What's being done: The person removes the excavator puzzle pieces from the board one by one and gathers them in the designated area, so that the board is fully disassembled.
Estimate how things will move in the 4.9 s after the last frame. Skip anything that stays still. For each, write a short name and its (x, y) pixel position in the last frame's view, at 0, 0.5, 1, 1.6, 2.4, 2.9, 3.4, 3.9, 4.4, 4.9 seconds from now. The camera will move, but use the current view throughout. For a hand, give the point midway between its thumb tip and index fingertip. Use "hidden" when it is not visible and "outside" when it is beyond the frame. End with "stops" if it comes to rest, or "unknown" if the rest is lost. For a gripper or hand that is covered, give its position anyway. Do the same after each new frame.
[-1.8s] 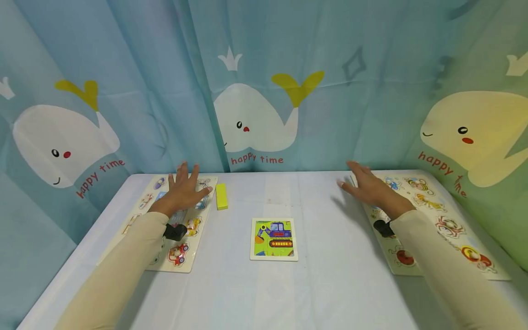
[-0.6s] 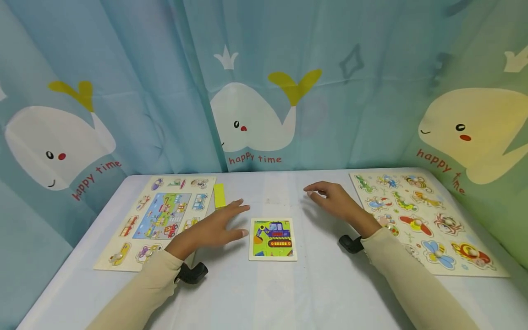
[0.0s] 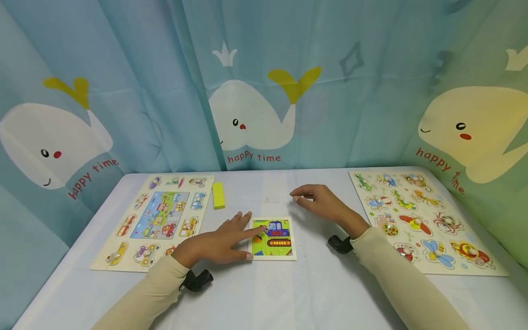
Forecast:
green puzzle piece with excavator arm: (260, 225) (260, 225) (260, 225) (260, 225) (260, 227) (260, 224) (259, 224) (270, 212) (292, 207) (300, 210)
left hand: (268, 243) (273, 251) stops
right hand: (303, 198) (284, 208) (271, 220) (268, 220) (267, 220) (266, 223) (266, 220) (280, 207) (301, 201) (311, 203)

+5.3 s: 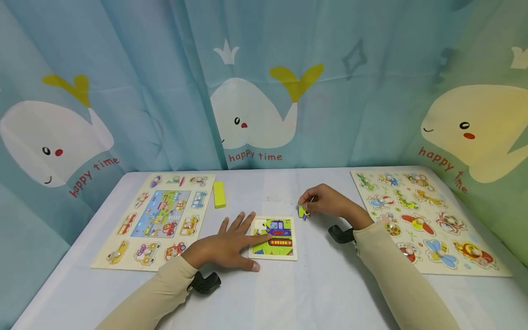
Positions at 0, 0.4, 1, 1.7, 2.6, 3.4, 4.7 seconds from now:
right hand: (313, 207) (313, 208) (314, 208) (298, 206) (281, 224) (279, 223) (289, 219)

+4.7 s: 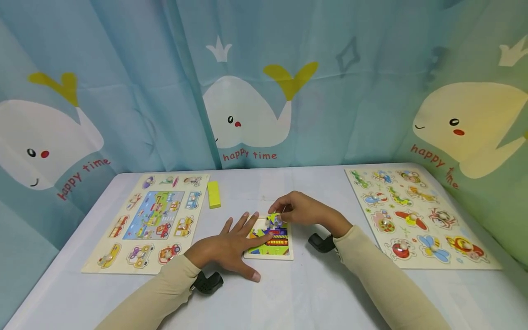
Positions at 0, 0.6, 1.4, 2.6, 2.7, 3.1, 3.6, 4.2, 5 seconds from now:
green puzzle piece with cab window: (275, 220) (276, 216) (300, 208) (315, 210) (315, 210) (317, 210) (316, 210) (317, 211) hidden
right hand: (284, 217) (285, 211) (309, 204) (323, 206) (322, 206) (323, 206) (324, 203) (316, 199) (287, 219)

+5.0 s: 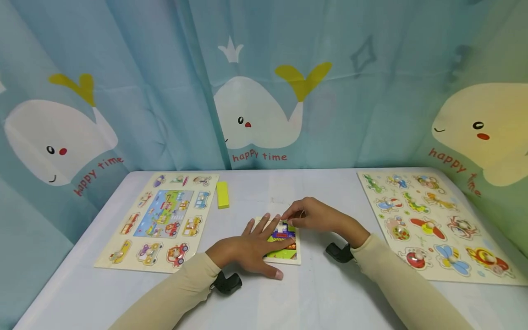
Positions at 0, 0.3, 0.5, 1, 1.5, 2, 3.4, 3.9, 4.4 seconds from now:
green and blue corner puzzle piece: (290, 226) (291, 227) (291, 227) (290, 226) (287, 225) (288, 224) (303, 217) (319, 215) (333, 214)
right hand: (296, 222) (297, 225) (297, 228) (297, 230) (297, 222) (296, 222) (312, 212) (329, 209) (343, 208)

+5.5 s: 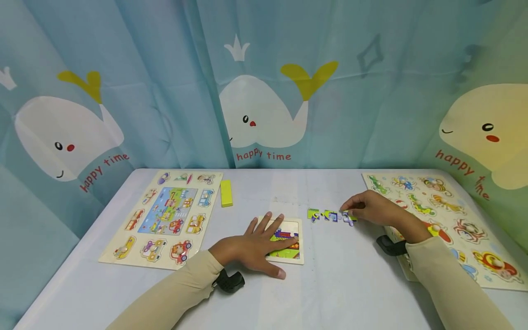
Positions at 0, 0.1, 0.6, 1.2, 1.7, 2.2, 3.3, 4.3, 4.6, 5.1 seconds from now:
right hand: (356, 212) (356, 212) (356, 213) (357, 214) (357, 207) (350, 201) (293, 206) (278, 225) (276, 224) (274, 226)

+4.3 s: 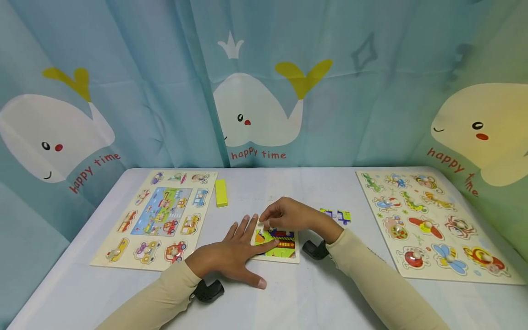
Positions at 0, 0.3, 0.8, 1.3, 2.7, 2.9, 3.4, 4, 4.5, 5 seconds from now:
puzzle piece with orange bucket: (262, 237) (262, 237) (262, 236) (262, 235) (262, 233) (263, 230) (276, 224) (297, 220) (307, 223) (310, 227)
right hand: (274, 224) (272, 223) (270, 225) (268, 226) (269, 224) (270, 222) (284, 216) (303, 213) (314, 218) (316, 223)

